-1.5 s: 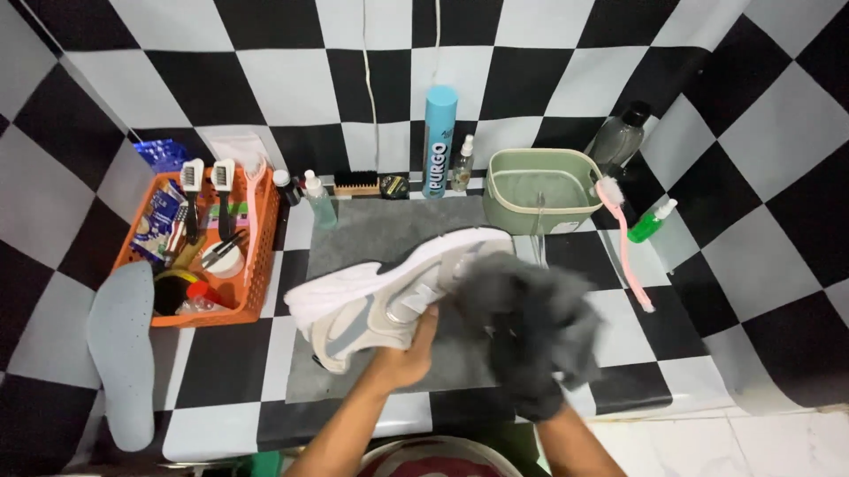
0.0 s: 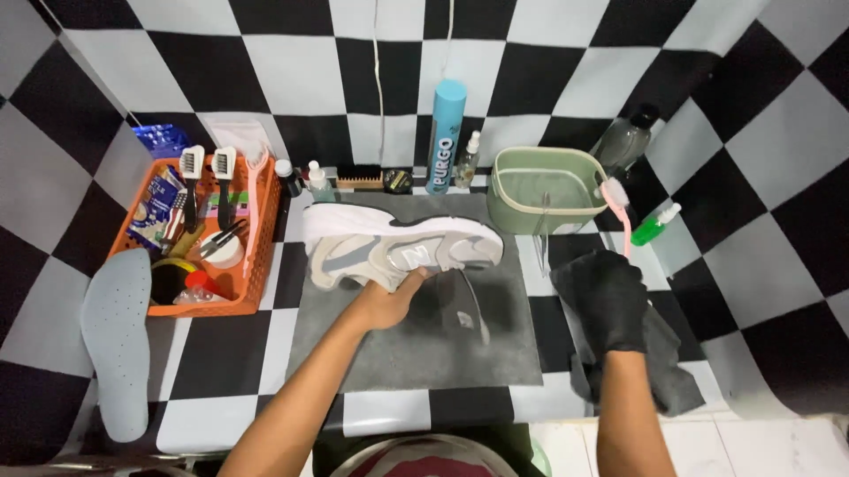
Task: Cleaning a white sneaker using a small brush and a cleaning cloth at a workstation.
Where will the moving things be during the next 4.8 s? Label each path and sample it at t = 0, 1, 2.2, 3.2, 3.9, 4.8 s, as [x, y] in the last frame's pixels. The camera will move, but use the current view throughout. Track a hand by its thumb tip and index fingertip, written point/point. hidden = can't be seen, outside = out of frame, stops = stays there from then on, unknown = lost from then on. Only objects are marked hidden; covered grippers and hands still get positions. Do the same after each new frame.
white and grey sneaker: [398, 252] [414, 256] [398, 237] [379, 246] [370, 248] [369, 246]
dark grey cleaning cloth: [634, 347] [606, 306] stops
small clear toothbrush: [545, 235] [534, 199] [444, 211] [435, 222] [417, 235] [423, 224]
small pale green spray bottle: [320, 186] [320, 186] [320, 186] [302, 200] [301, 227] [301, 227]
left hand: [428, 261]/[438, 246] [407, 278]/[406, 242] [412, 257]/[403, 221] [432, 240]/[408, 231] [422, 240]/[401, 238] [432, 228]/[414, 219]
right hand: [577, 260]/[586, 252] [545, 187]/[547, 188] [468, 215]/[465, 207] [451, 225]/[457, 224] [425, 236]/[431, 233] [427, 228]/[434, 226]

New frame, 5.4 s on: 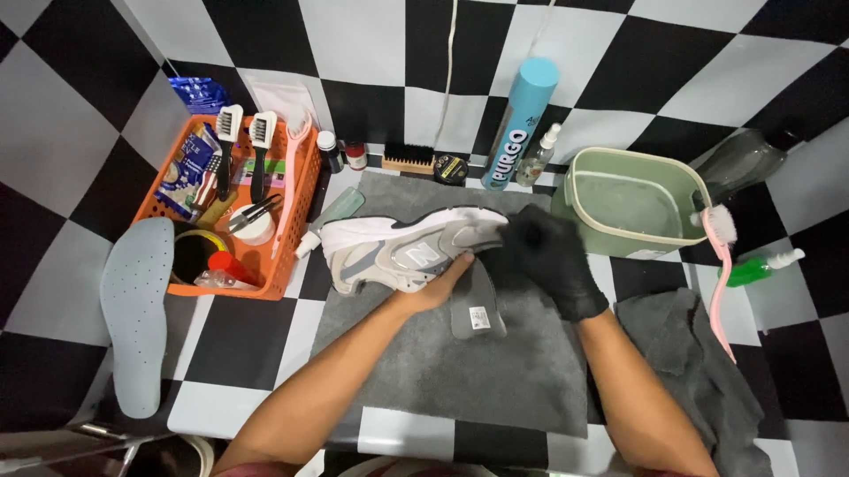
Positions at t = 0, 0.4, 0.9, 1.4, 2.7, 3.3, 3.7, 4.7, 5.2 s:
right hand: [495, 237]/[504, 238] [500, 239]/[499, 243] [494, 234]/[503, 235] [494, 241]/[498, 236] [495, 239]/[504, 238] [484, 250]/[491, 244] [485, 239]/[491, 233] [486, 241]/[494, 240] [491, 244]/[497, 244]

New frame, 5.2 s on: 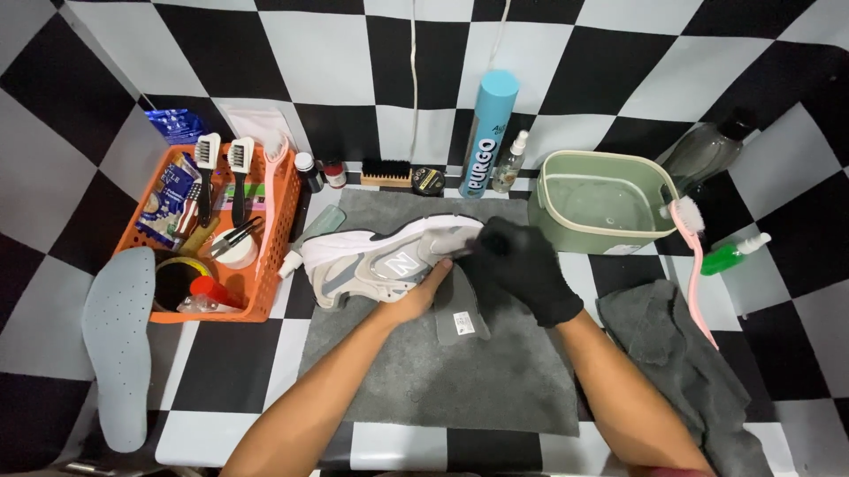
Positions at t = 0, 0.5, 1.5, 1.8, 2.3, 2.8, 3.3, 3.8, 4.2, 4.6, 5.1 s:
small clear toothbrush: [460, 245] [462, 246] [453, 248] [458, 242] [463, 243] [460, 245] [459, 247] [454, 239] [455, 249] [456, 239] [588, 191]
right hand: [465, 249]/[471, 249] [465, 252]/[472, 248] [452, 257]/[462, 252] [452, 250]/[464, 250] [458, 251]/[468, 250] [454, 250]/[464, 246] [462, 253]/[472, 253] [461, 246]/[471, 250] [454, 251]/[465, 253] [463, 246]/[473, 248] [586, 196]/[590, 191]

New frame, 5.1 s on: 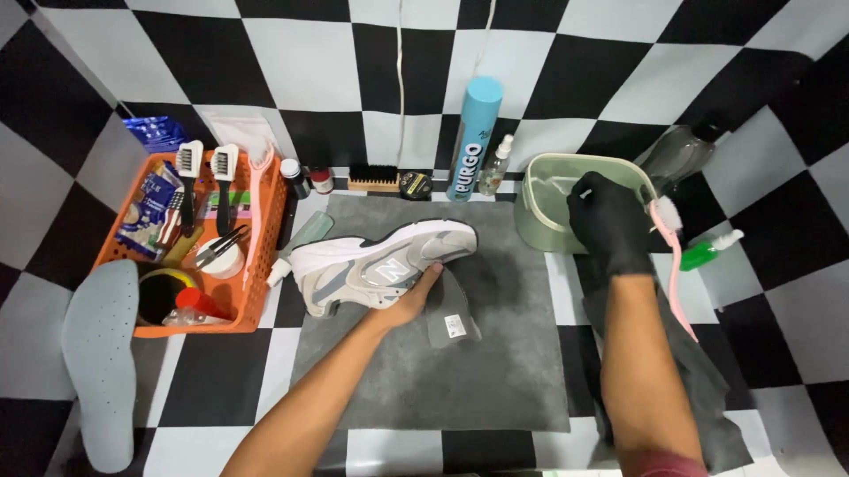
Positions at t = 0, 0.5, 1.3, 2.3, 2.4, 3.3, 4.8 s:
white and grey sneaker: [381, 265] [380, 265] [378, 265] [378, 266] [378, 265] [377, 263] [404, 279]
small clear toothbrush: [573, 192] [601, 165] [458, 217] [445, 253] [435, 258] [444, 255] [426, 265]
left hand: [453, 251]/[441, 241] [452, 246]/[432, 237] [446, 258]/[432, 235] [442, 245]/[432, 233] [439, 241]/[432, 232] [451, 254]/[434, 240] [442, 323]/[424, 300]
right hand: [571, 197]/[575, 192] [606, 173]/[605, 172] [478, 220]/[476, 211] [457, 252]/[458, 246] [452, 260]/[453, 252] [454, 260]/[456, 251] [444, 270]/[445, 260]

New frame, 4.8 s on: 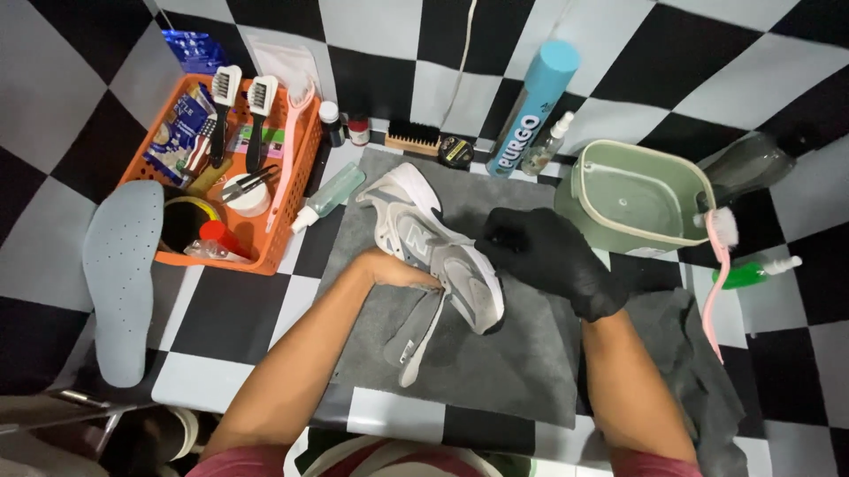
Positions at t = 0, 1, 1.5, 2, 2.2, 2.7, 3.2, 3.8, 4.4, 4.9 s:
white and grey sneaker: [430, 248] [426, 234] [430, 232] [440, 233] [441, 232] [438, 230] [441, 233] [443, 233] stops
small clear toothbrush: [463, 238] [465, 240] [472, 253] [485, 252] [482, 246] [473, 256] [478, 245] [479, 250] [483, 230] [467, 322]
left hand: [463, 300]/[445, 272] [430, 241]/[446, 235] [434, 251]/[432, 249] [434, 240]/[448, 228] [432, 204]/[446, 210] [443, 210]/[446, 212] [448, 211]/[451, 221] [449, 214]/[451, 219] [451, 210]/[451, 219] [458, 214]/[453, 213]
right hand: [482, 247]/[483, 237] [493, 248]/[491, 240] [499, 253]/[494, 251] [505, 248]/[499, 250] [495, 246]/[499, 245] [486, 256]/[492, 255] [491, 247]/[492, 247] [493, 251]/[495, 253] [496, 248]/[498, 247] [498, 313]/[511, 297]

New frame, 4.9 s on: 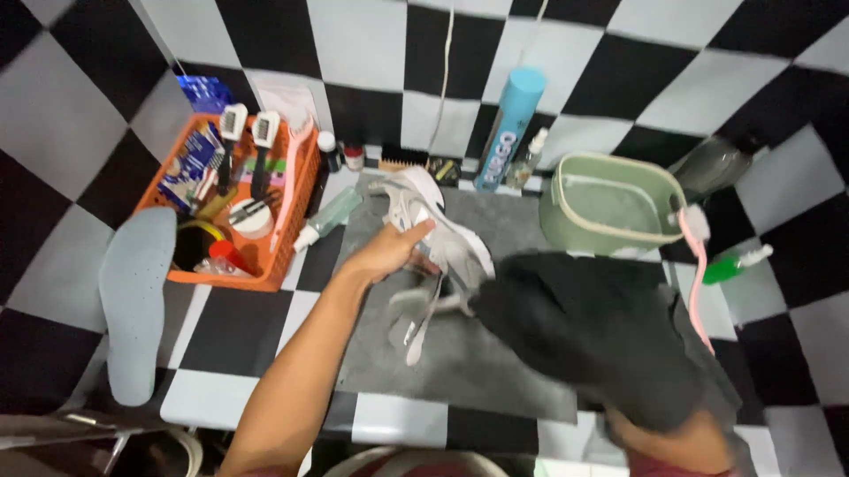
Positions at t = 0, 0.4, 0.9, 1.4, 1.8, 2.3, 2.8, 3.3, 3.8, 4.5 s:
small clear toothbrush: [454, 303] [472, 270] [491, 236] [468, 235] [472, 235] [469, 239] [467, 232] [469, 237] [469, 243] [464, 234]
right hand: [481, 295]/[490, 277] [487, 305]/[493, 286] [498, 251]/[500, 232] [484, 248]/[489, 241] [490, 243]/[494, 237] [480, 253]/[486, 249] [479, 242]/[482, 243] [479, 251]/[482, 250] [482, 253]/[484, 250] [477, 253]/[477, 246]

